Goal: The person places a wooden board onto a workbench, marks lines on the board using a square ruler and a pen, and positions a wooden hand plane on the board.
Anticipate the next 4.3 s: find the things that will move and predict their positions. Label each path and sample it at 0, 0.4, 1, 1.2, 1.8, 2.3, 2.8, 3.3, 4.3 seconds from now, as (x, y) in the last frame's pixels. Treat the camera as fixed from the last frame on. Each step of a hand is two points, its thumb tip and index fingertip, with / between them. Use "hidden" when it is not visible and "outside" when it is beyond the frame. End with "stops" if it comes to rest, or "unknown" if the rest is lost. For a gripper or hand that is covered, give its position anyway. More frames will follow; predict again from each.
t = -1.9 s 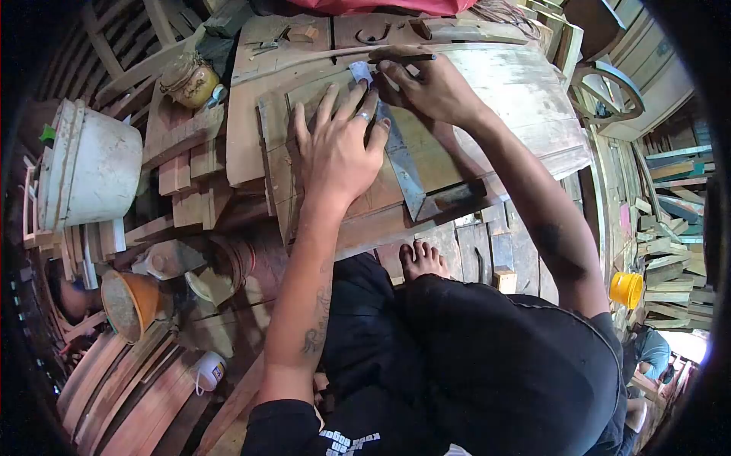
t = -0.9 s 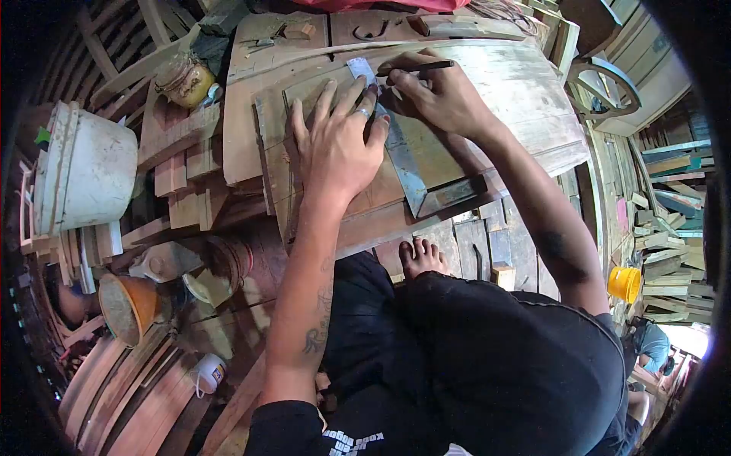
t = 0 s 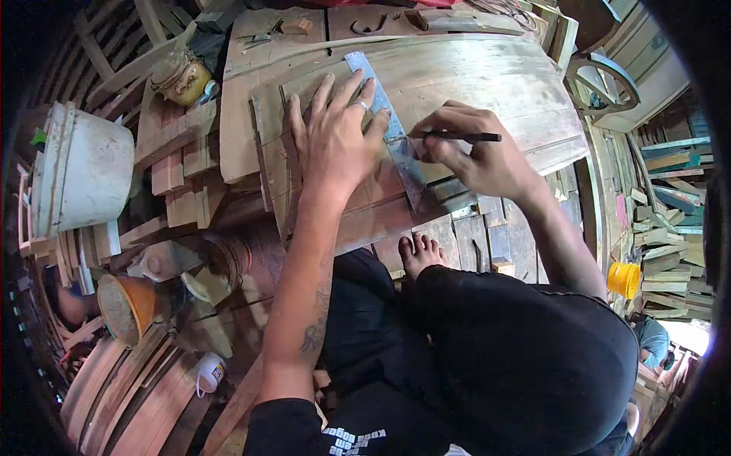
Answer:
metal try square: (397, 144) hidden hidden hidden (397, 146) (399, 146) (399, 145) (400, 147) (372, 182)
black pen: (455, 136) (473, 157) (469, 142) (461, 136) (420, 76) (396, 28) (424, 85) (488, 161) (483, 175)
right hand: (432, 145)/(422, 133) (449, 171)/(439, 164) (444, 162)/(438, 167) (439, 154)/(435, 162) (405, 95)/(410, 102) (373, 43)/(378, 42) (401, 91)/(393, 80) (467, 161)/(451, 167) (464, 169)/(458, 158)

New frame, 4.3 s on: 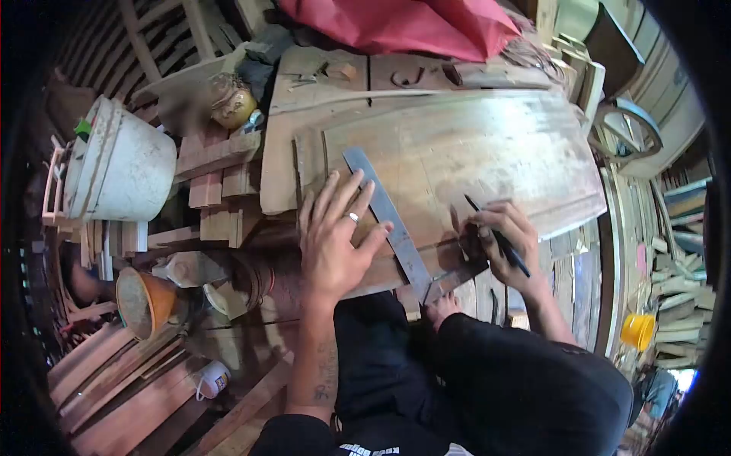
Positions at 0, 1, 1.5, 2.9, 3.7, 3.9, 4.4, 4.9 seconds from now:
metal try square: (397, 234) (397, 202) stops
black pen: (498, 236) (494, 240) (492, 241) (480, 244) (479, 246) (482, 244) (482, 195) (417, 122)
left hand: (385, 227)/(371, 183) (389, 190)/(379, 147) unknown
right hand: (481, 229)/(477, 218) (479, 234)/(474, 221) (474, 238)/(471, 222) (457, 265)/(460, 234) (457, 264)/(460, 233) (462, 254)/(463, 228) (465, 192)/(452, 179) (406, 128)/(412, 111)

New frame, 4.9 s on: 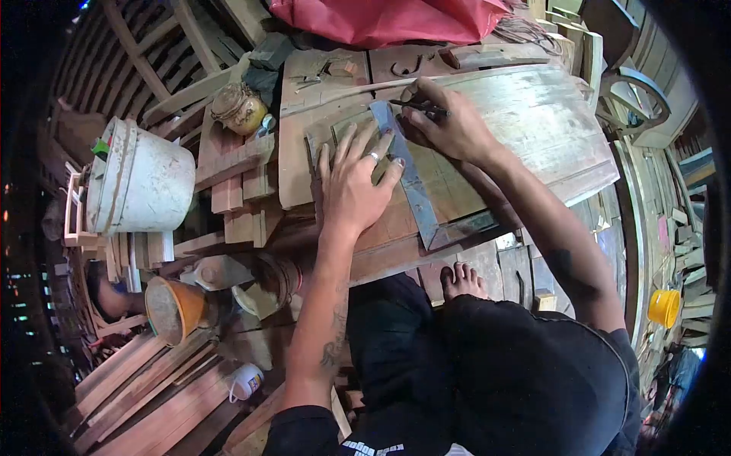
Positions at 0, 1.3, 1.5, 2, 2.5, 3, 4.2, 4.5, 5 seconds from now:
black pen: (418, 107) (429, 130) (427, 126) (420, 110) (419, 106) (423, 116) (433, 145) (437, 152) (435, 157)
right hand: (409, 114)/(412, 97) (420, 134)/(418, 122) (417, 130)/(419, 116) (413, 118)/(405, 105) (410, 120)/(415, 114) (417, 131)/(421, 128) (424, 167)/(435, 164) (425, 172)/(436, 172) (426, 183)/(435, 188)

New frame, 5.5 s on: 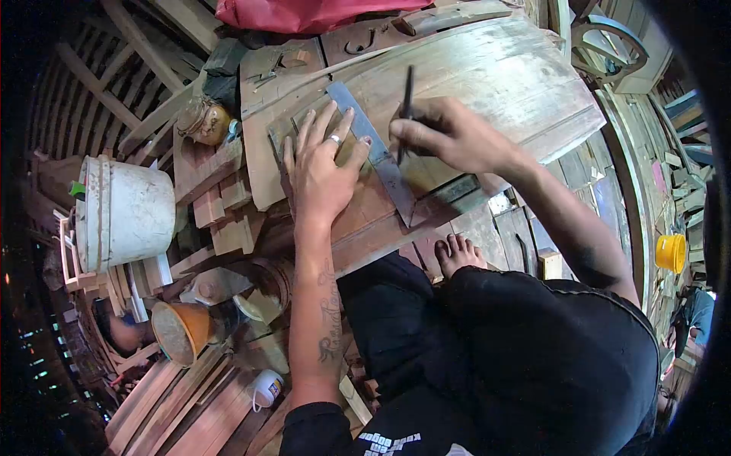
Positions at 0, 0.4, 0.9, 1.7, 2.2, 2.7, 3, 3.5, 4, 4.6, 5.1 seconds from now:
metal try square: (384, 162) (382, 161) (380, 169) (332, 209) (332, 207) (329, 195) (340, 182) (370, 251) (370, 251) (359, 167) (362, 176)
black pen: (405, 114) (448, 110) (445, 115) (446, 116) (446, 121) (442, 152) (477, 147) (491, 136) (504, 134) (491, 85) (401, 235)
left hand: (365, 143)/(350, 113) (365, 143)/(348, 116) (367, 151)/(363, 135) (314, 145)/(317, 132) (308, 148)/(312, 130) (315, 156)/(319, 130) (354, 130)/(326, 94) (423, 83)/(402, 52) (369, 75)/(357, 60) (379, 94)/(370, 74) (376, 90)/(374, 81)
right hand: (394, 129)/(401, 137) (427, 110)/(416, 115) (426, 117)/(419, 118) (426, 119)/(419, 116) (429, 126)/(421, 120) (437, 172)/(424, 147) (468, 168)/(458, 140) (483, 153)/(472, 130) (489, 134)/(479, 120) (467, 76)/(457, 68) (401, 261)/(373, 239)

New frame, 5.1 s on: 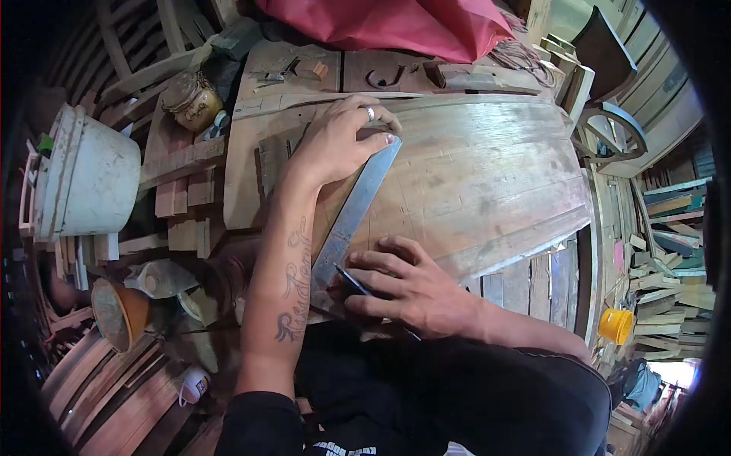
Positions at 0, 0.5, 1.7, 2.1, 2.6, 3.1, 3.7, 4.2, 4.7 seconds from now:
metal try square: (346, 222) (374, 224) (423, 210) stops
black pen: (377, 302) (440, 310) (497, 261) (497, 267) (487, 272) stops
left hand: (389, 141)/(390, 128) (384, 136)/(382, 124) (392, 124)/(376, 114) (384, 118)/(373, 114) (381, 116)/(371, 110) (383, 116)/(373, 108) (386, 119)/(376, 112) (390, 125)/(380, 112) (409, 157)/(382, 108)
right hand: (371, 326)/(349, 301) (426, 325)/(414, 307) (457, 287)/(471, 255) (459, 282)/(471, 257) (454, 282)/(461, 263) stops

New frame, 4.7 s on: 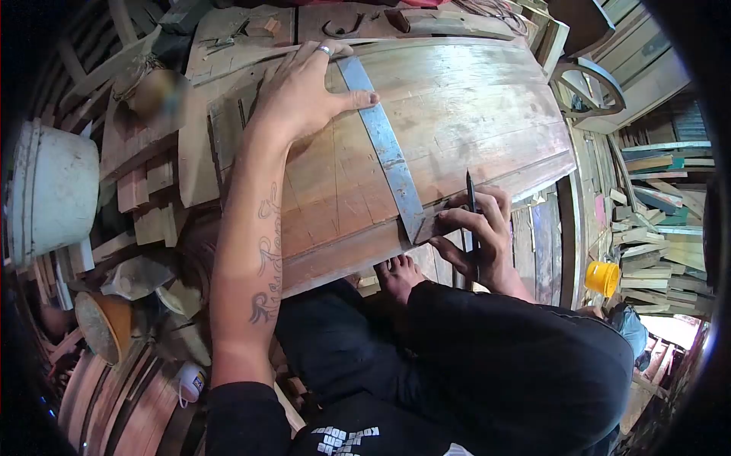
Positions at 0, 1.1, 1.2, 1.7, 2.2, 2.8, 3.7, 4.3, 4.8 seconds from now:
black pen: (473, 223) (473, 224) (473, 224) (523, 145) (435, 59) (407, 52) (418, 53) (432, 55) (387, 98)
left hand: (374, 101)/(341, 55) (373, 101)/(340, 57) (374, 102)/(339, 58) (372, 102)/(338, 57) (366, 99)/(339, 56) (366, 97)/(339, 56) (358, 95)/(336, 56) (363, 97)/(339, 57) (348, 67)/(338, 53)
right hand: (435, 236)/(445, 211) (435, 236)/(445, 213) (435, 236)/(445, 212) (486, 150)/(471, 131) (398, 67)/(397, 62) (376, 60)/(376, 51) (381, 67)/(385, 57) (395, 61)/(389, 56) (430, 65)/(408, 45)

